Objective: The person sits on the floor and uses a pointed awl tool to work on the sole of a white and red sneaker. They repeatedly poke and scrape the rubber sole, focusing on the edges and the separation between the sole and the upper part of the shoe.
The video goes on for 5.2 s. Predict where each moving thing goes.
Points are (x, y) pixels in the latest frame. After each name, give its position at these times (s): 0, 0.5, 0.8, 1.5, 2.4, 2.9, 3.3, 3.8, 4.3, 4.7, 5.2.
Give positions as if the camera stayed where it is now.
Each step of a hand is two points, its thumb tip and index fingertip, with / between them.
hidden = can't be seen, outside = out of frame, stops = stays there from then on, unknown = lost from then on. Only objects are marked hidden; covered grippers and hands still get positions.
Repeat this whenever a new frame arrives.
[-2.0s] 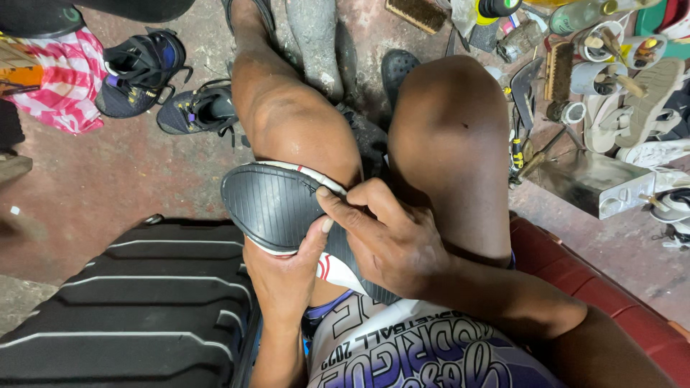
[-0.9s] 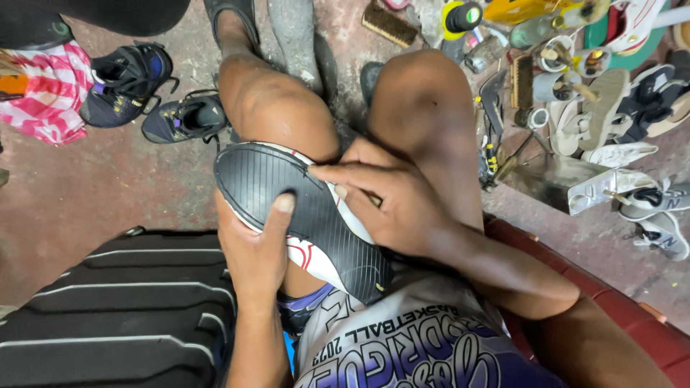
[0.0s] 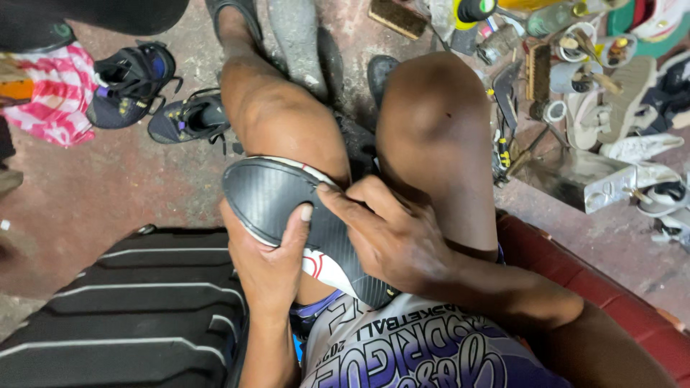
white and red sneaker with black sole: (315, 227) (310, 223) (310, 222) (394, 217) (401, 211) (402, 214) (400, 216) (403, 216) (400, 209) (398, 207) (401, 221)
awl with wooden handle: (340, 198) (332, 187) (325, 184) (453, 214) (451, 200) (480, 195) (476, 209) (450, 213) (443, 201) (440, 195) (450, 185)
left hand: (305, 206)/(250, 178) (308, 204)/(256, 181) (301, 201)/(251, 175) (396, 193)/(353, 123) (406, 196)/(362, 114) (404, 197)/(365, 115) (400, 200)/(365, 118) (402, 198)/(367, 121) (406, 198)/(366, 114) (406, 194)/(365, 112) (413, 202)/(376, 119)
right hand: (352, 224)/(324, 190) (347, 209)/(314, 182) (340, 205)/(307, 176) (453, 218)/(441, 187) (448, 221)/(452, 183) (480, 207)/(471, 176) (470, 215)/(472, 179) (451, 230)/(449, 197) (442, 224)/(447, 185) (438, 223)/(441, 181) (444, 186)/(437, 150)

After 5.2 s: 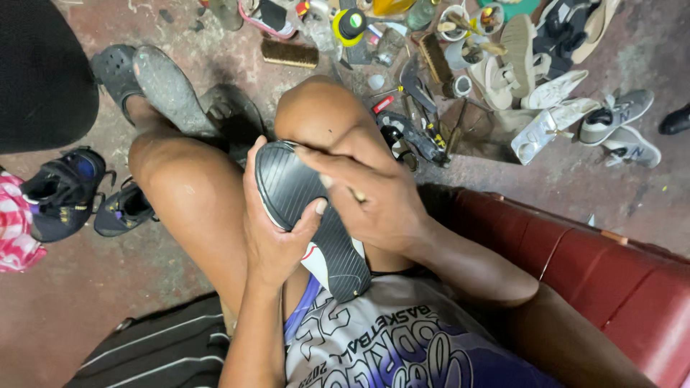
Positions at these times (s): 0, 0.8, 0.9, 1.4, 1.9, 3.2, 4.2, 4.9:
white and red sneaker with black sole: (316, 221) (317, 221) (318, 219) (316, 219) (315, 225) (315, 222) (271, 211) (243, 203)
awl with wooden handle: (329, 175) (351, 204) (351, 201) (344, 196) (322, 175) (345, 195) (368, 196) (384, 206)
left hand: (322, 201)/(261, 139) (310, 200)/(260, 145) (311, 199)/(259, 145) (315, 199)/(259, 145) (320, 204)/(266, 147) (313, 202)/(263, 146) (207, 204)/(176, 156) (115, 254)/(124, 179)
right hand: (327, 177)/(301, 149) (364, 216)/(345, 189) (360, 214)/(343, 186) (356, 216)/(333, 181) (334, 203)/(309, 159) (354, 217)/(333, 181) (370, 205)/(358, 177) (379, 242)/(362, 156)

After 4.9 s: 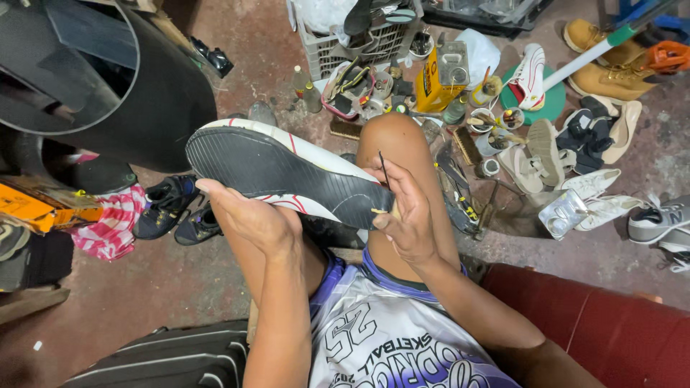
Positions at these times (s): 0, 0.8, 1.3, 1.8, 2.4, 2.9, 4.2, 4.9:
white and red sneaker with black sole: (289, 175) (360, 206) (363, 225) (302, 183) (287, 165) (287, 166) (278, 163) (285, 165)
awl with wooden handle: (390, 192) (406, 106) (345, 129) (365, 160) (351, 204) (348, 203) (353, 204) (346, 214)
left hand: (201, 190)/(218, 156) (229, 208)/(304, 189) (338, 225)/(349, 192) (281, 178)/(287, 156) (274, 173)/(273, 149) (315, 182)/(288, 155) (251, 210)/(232, 207) (316, 229)/(290, 212)
right hand: (381, 209)/(379, 160) (419, 136)/(383, 98) (351, 169)/(323, 146) (374, 162)/(355, 152) (349, 212)/(336, 192) (346, 213)/(335, 193) (348, 208)/(335, 188) (339, 231)/(333, 194)

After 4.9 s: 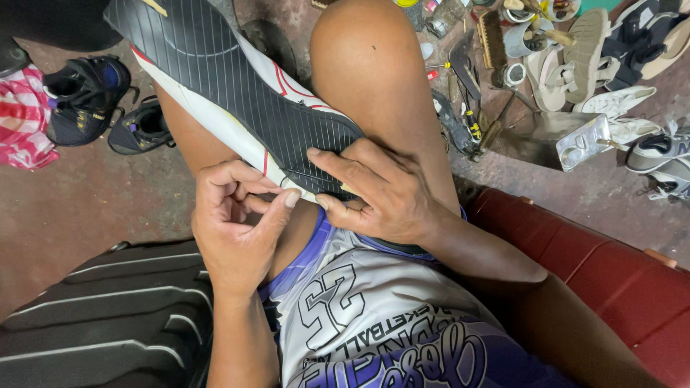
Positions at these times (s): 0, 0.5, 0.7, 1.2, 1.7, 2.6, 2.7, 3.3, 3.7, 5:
white and red sneaker with black sole: (243, 102) (236, 101) (234, 95) (245, 89) (241, 112) (258, 119) (257, 114) (243, 121) (278, 114) (254, 126)
awl with wooden handle: (334, 179) (345, 172) (338, 181) (351, 178) (378, 162) (401, 145) (405, 143) (396, 142) (411, 130) (348, 210)
left hand: (292, 193)/(256, 171) (292, 188)/(257, 149) (314, 185)/(294, 148) (186, 162)/(197, 174) (311, 204)/(302, 170) (307, 204)/(300, 166) (306, 203)/(298, 163) (314, 204)/(302, 167) (220, 166)/(270, 136) (229, 132)/(165, 96)
right hand: (324, 197)/(316, 154) (348, 178)/(321, 157) (341, 186)/(320, 164) (343, 187)/(321, 162) (359, 167)/(360, 124) (383, 155)/(377, 125) (388, 152)/(376, 124) (368, 166)/(374, 120) (384, 158)/(381, 119) (362, 216)/(346, 200)

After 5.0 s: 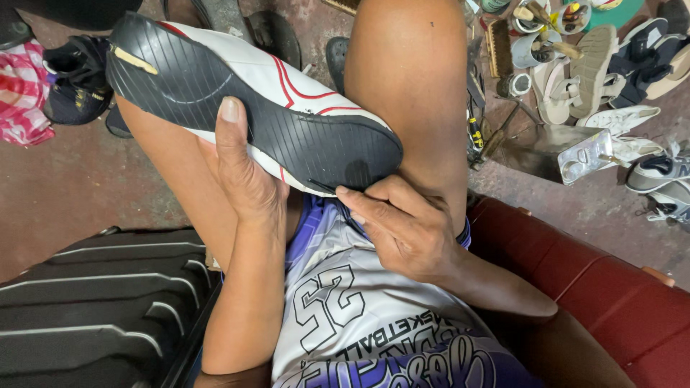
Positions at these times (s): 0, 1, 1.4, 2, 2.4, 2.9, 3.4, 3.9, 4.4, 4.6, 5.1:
awl with wooden handle: (347, 200) (345, 196) (343, 192) (352, 196) (347, 194) (350, 195) (345, 194) (344, 189) stops
left hand: (231, 111)/(169, 74) (227, 125)/(179, 88) (222, 128)/(200, 88) (217, 128)/(191, 89) unknown
right hand: (360, 208)/(345, 189) (365, 217)/(339, 190) (367, 215)/(335, 185) (374, 210)/(341, 184) (374, 214)/(338, 191) (372, 212)/(341, 191) (367, 216)/(336, 189) (362, 210)/(334, 183) (358, 206)/(329, 181) stops

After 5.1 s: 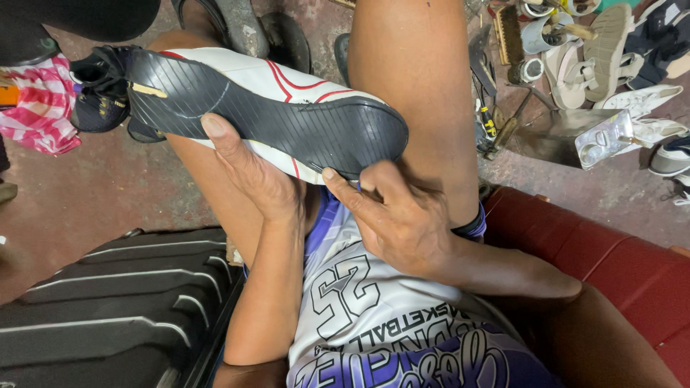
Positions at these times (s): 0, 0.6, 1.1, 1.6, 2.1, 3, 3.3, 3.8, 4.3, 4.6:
white and red sneaker with black sole: (267, 113) (269, 114) (269, 111) (270, 113) (266, 113) (276, 118) (276, 113) (277, 108) (267, 126) (306, 145)
awl with wooden handle: (345, 181) (347, 183) (340, 177) (334, 175) (337, 180) (335, 181) (335, 177) (326, 166) (399, 127) (393, 177)
left hand: (206, 131)/(209, 91) (211, 130)/(199, 90) (211, 131)/(209, 92) (213, 130)/(244, 90) (208, 134)/(198, 90) (199, 141)/(202, 96) (193, 147)/(191, 96) (197, 140)/(188, 94) (175, 143)/(182, 80) (229, 123)/(239, 81)
right hand: (359, 201)/(329, 174) (364, 204)/(333, 176) (351, 200)/(321, 167) (349, 199)/(319, 168) (356, 202)/(322, 174) (351, 204)/(317, 174) (351, 202)/(317, 168) (340, 182)/(309, 156) (400, 137)/(387, 114) (394, 181)/(378, 153)

